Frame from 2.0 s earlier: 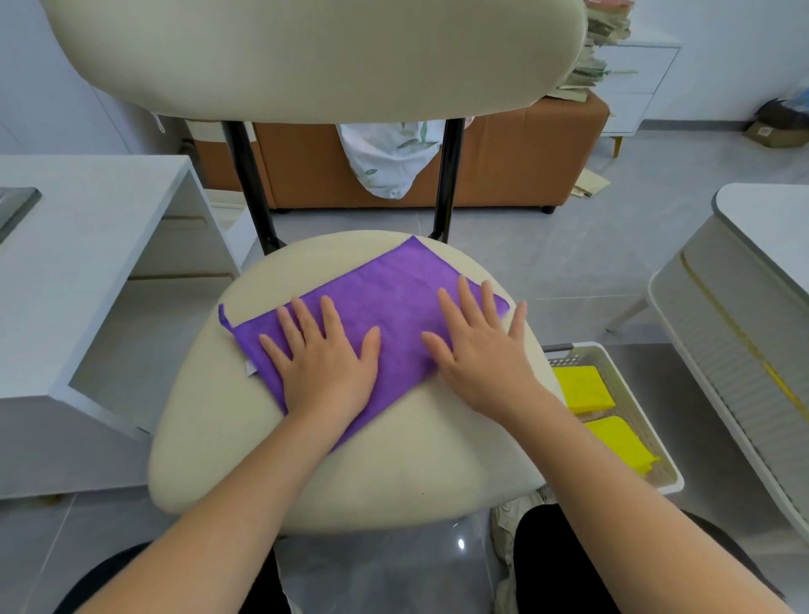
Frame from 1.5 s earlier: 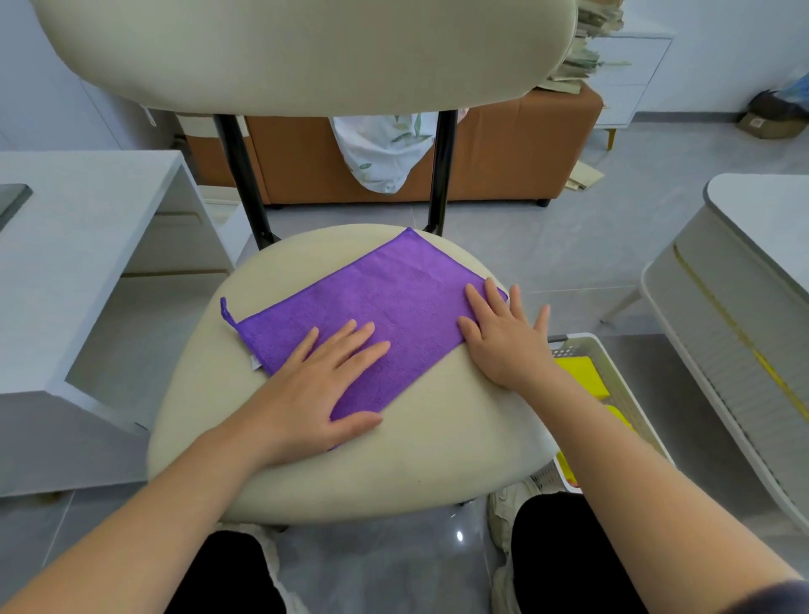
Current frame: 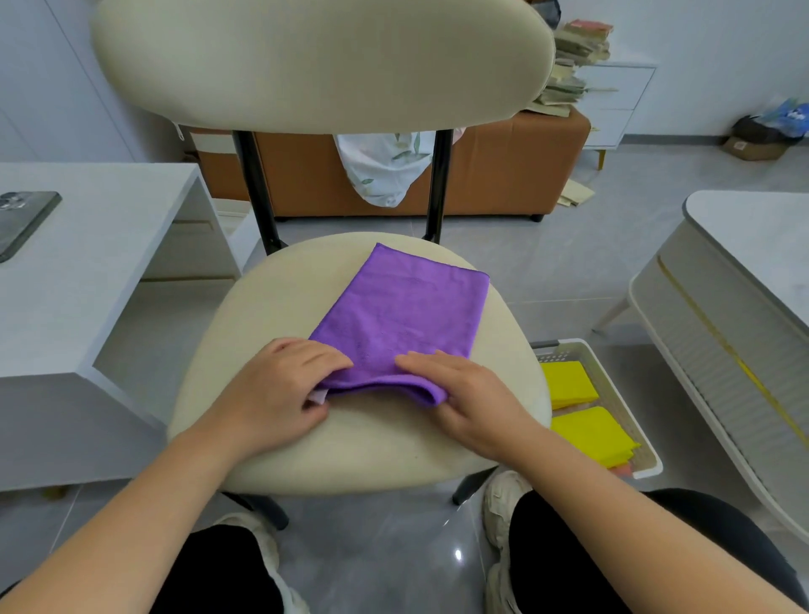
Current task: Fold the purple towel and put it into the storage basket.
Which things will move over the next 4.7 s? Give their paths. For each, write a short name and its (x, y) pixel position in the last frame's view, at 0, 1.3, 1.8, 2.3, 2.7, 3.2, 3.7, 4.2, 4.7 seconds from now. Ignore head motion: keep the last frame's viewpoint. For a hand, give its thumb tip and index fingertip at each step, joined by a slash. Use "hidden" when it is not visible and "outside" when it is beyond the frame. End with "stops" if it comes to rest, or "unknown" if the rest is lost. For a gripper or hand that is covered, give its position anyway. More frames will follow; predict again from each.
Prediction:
purple towel: (402, 323) (403, 343) (397, 343) (393, 347) (394, 347) (412, 342) (410, 333) (412, 339) (388, 339)
left hand: (322, 397)/(341, 374) (347, 301)/(344, 315) (350, 315)/(359, 329) (373, 360)/(378, 348) (351, 349)/(339, 366) (393, 343)/(370, 302) (391, 326)/(377, 285) (397, 335)/(387, 291) (318, 328)/(321, 340)
right hand: (429, 393)/(396, 363) (456, 294)/(465, 310) (393, 325)/(399, 294) (391, 326)/(398, 292) (391, 325)/(398, 291) (458, 289)/(456, 273) (472, 341)/(458, 351) (470, 370)/(461, 384) (405, 320)/(411, 297)

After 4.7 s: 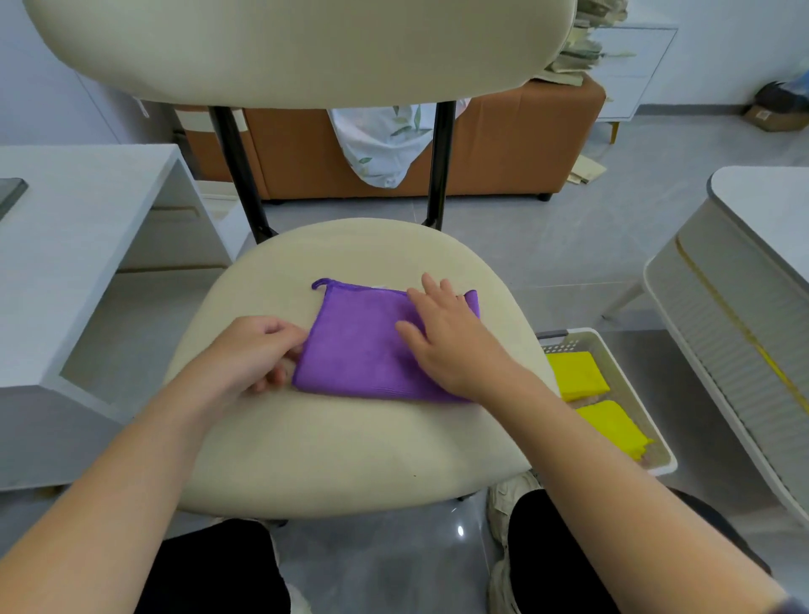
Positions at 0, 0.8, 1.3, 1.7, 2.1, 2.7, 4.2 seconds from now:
purple towel: (384, 342) (381, 341) (386, 345) (398, 338) (408, 329) (410, 318) (419, 330)
left hand: (305, 330)/(310, 344) (334, 367)/(308, 371) (378, 352)/(351, 306) (328, 336)/(335, 327) (355, 330)/(347, 303) (393, 379)/(386, 361) (382, 383)/(388, 332)
right hand: (402, 321)/(409, 294) (383, 339)/(400, 295) (397, 332)/(403, 292) (423, 326)/(424, 295) (466, 309)/(486, 346) (455, 374)/(427, 348) (461, 385)/(436, 336)

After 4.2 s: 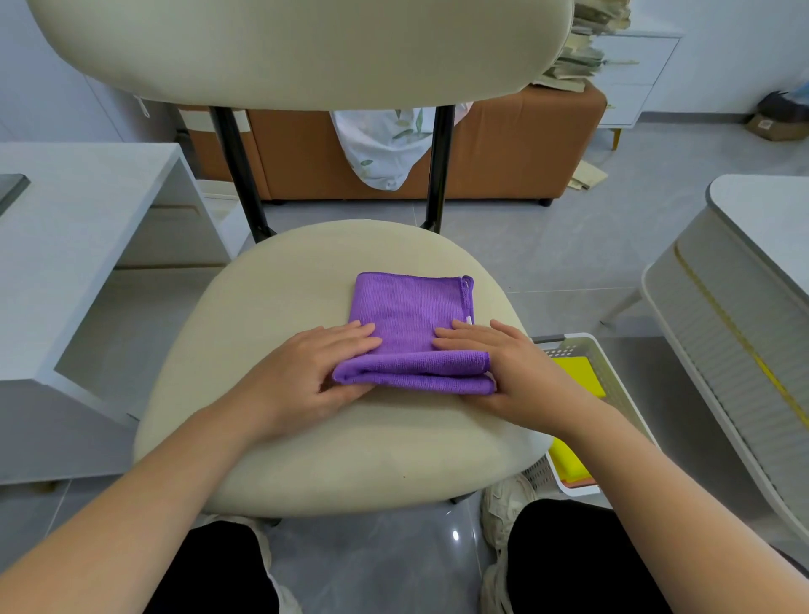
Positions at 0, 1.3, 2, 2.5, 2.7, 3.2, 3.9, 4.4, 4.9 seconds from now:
purple towel: (412, 332) (413, 329) (409, 342) (411, 335) (412, 330) (418, 322) (423, 320) (420, 331) (411, 334)
left hand: (373, 383)/(381, 333) (375, 363)/(374, 301) (384, 378)/(381, 368) (353, 352)/(363, 356) (401, 355)/(380, 345) (408, 328)/(397, 332) (411, 333)/(403, 331) (394, 317)/(406, 316) (392, 306)/(395, 309)
right hand: (453, 387)/(430, 338) (460, 341)/(454, 285) (438, 368)/(441, 358) (448, 360)/(452, 361) (436, 345)/(439, 344) (422, 356)/(428, 296) (437, 343)/(445, 305) (436, 306)/(420, 302) (428, 308)/(409, 300)

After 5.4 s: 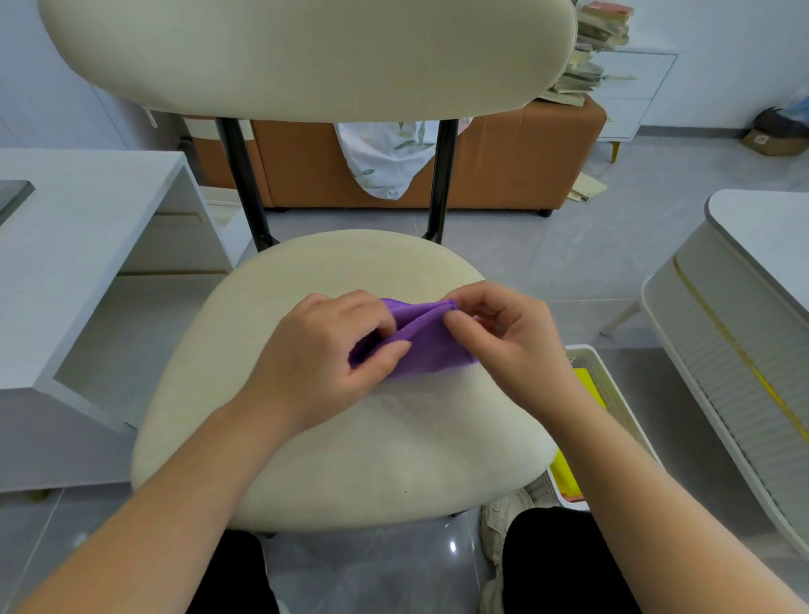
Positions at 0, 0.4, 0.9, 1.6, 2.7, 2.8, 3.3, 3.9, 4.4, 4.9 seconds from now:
purple towel: (417, 337) (406, 319) (402, 393) (406, 393) (397, 395) (397, 395) (397, 393) (398, 383) (403, 378) (415, 360)
left hand: (402, 337)/(386, 343) (352, 272)/(334, 257) (360, 305)/(337, 276) (376, 330)/(363, 286) (398, 298)/(363, 317) (396, 290)/(354, 314) (372, 329)/(372, 328) (355, 435)/(353, 425) (367, 475)/(363, 416) (363, 385)/(370, 383)
right hand: (444, 314)/(435, 313) (499, 249)/(495, 261) (458, 310)/(455, 321) (449, 304)/(454, 275) (406, 351)/(423, 306) (407, 350)/(424, 308) (407, 352)/(425, 307) (413, 484)/(399, 373) (457, 428)/(429, 403) (471, 391)/(457, 390)

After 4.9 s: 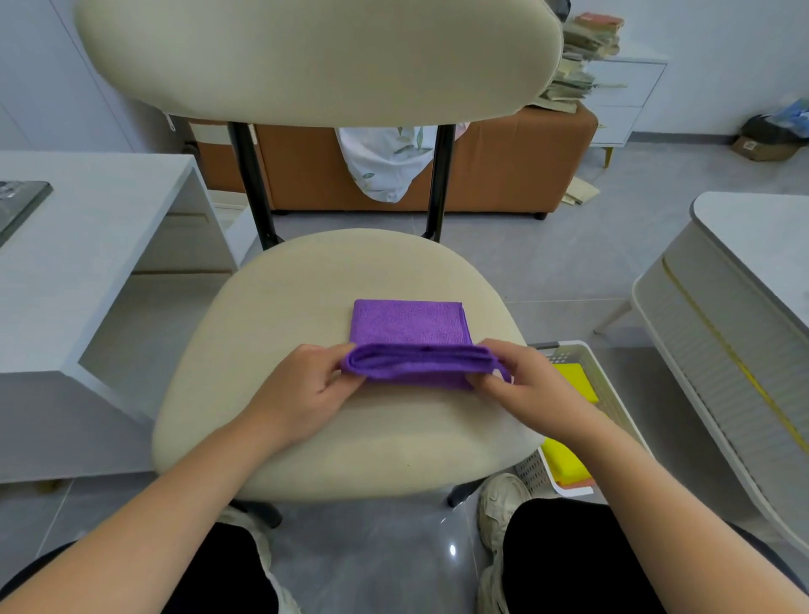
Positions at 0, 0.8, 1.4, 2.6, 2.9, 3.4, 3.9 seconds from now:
purple towel: (416, 344) (409, 334) (406, 328) (419, 308) (418, 315) (421, 315) (432, 327)
left hand: (368, 366)/(374, 366) (351, 305)/(340, 306) (393, 354)/(377, 320) (369, 267)/(364, 303) (366, 276)/(360, 306) (372, 262)/(378, 282) (392, 303)/(395, 316)
right hand: (468, 372)/(455, 372) (458, 305)/(468, 313) (427, 351)/(416, 328) (463, 281)/(448, 284) (468, 276)/(460, 298) (482, 279)/(457, 292) (474, 295)/(466, 319)

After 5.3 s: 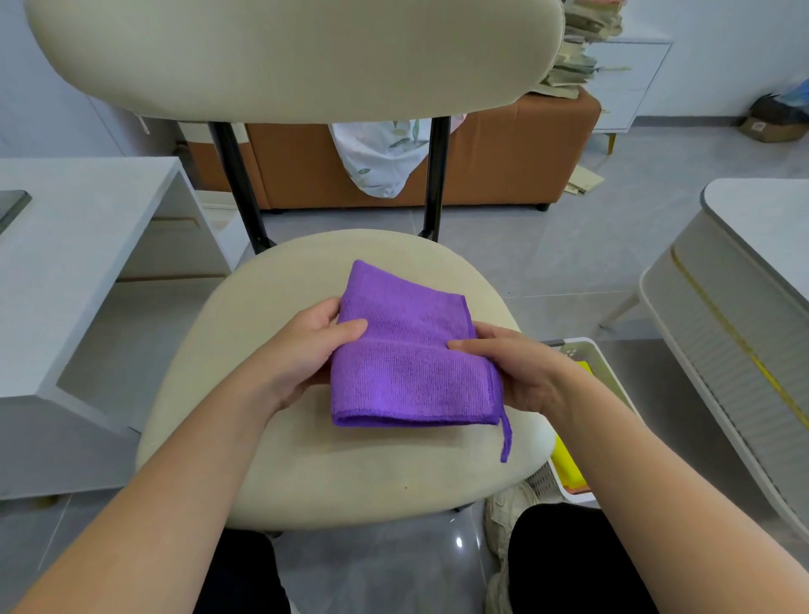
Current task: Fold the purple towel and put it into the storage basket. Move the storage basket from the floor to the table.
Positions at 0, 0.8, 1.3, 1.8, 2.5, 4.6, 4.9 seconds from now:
purple towel: (411, 352) (434, 378) (464, 336) (629, 322) (580, 370) (578, 382) (578, 382)
white storage basket: (597, 403) (597, 403) (597, 403) (597, 403) (597, 403) (636, 406) (619, 399)
left hand: (369, 320)/(381, 305) (349, 342)/(372, 362) (397, 325)/(415, 307) (587, 283)/(569, 291) (548, 374)/(536, 357) (535, 369)/(507, 359) (520, 385)/(507, 385)
right hand: (442, 346)/(430, 337) (489, 351)/(488, 350) (512, 298)/(496, 302) (680, 285)/(666, 303) (611, 367)/(612, 354) (645, 432)/(653, 430) (636, 435)/(637, 434)

